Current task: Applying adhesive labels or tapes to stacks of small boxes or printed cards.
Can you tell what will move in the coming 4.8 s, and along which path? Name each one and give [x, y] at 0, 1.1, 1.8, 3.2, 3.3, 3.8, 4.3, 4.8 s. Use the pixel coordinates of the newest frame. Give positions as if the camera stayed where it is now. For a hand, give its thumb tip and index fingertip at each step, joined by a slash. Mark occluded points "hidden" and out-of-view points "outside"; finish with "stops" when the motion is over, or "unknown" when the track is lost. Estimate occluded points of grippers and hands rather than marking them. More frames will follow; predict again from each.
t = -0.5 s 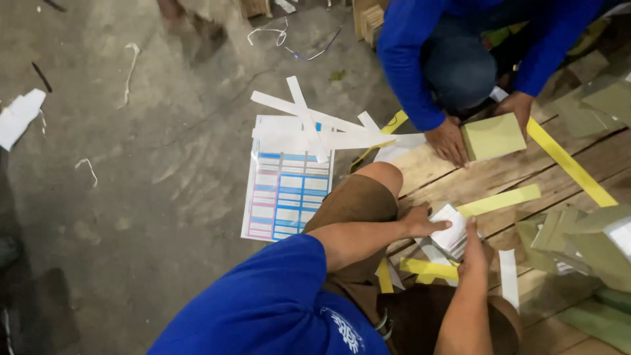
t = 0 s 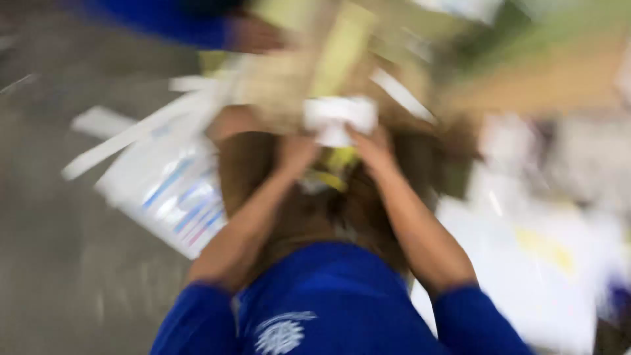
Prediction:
stack of printed cards with yellowish sides: [340, 118] [513, 222] [506, 226] [485, 198] [485, 198] [485, 198] [485, 198] hidden
left hand: [313, 146]/[315, 136] [502, 232]/[482, 194] [490, 197]/[474, 200] [335, 100]/[339, 96] [332, 100]/[335, 99] [168, 77]/[175, 88] [176, 92]/[154, 68] [190, 75]/[189, 75]
right hand: [348, 125]/[349, 121] [540, 233]/[537, 227] [595, 244]/[539, 218] [436, 201]/[457, 185] [425, 173]/[440, 155] [352, 123]/[352, 106] [347, 125]/[343, 110] [370, 122]/[370, 111]

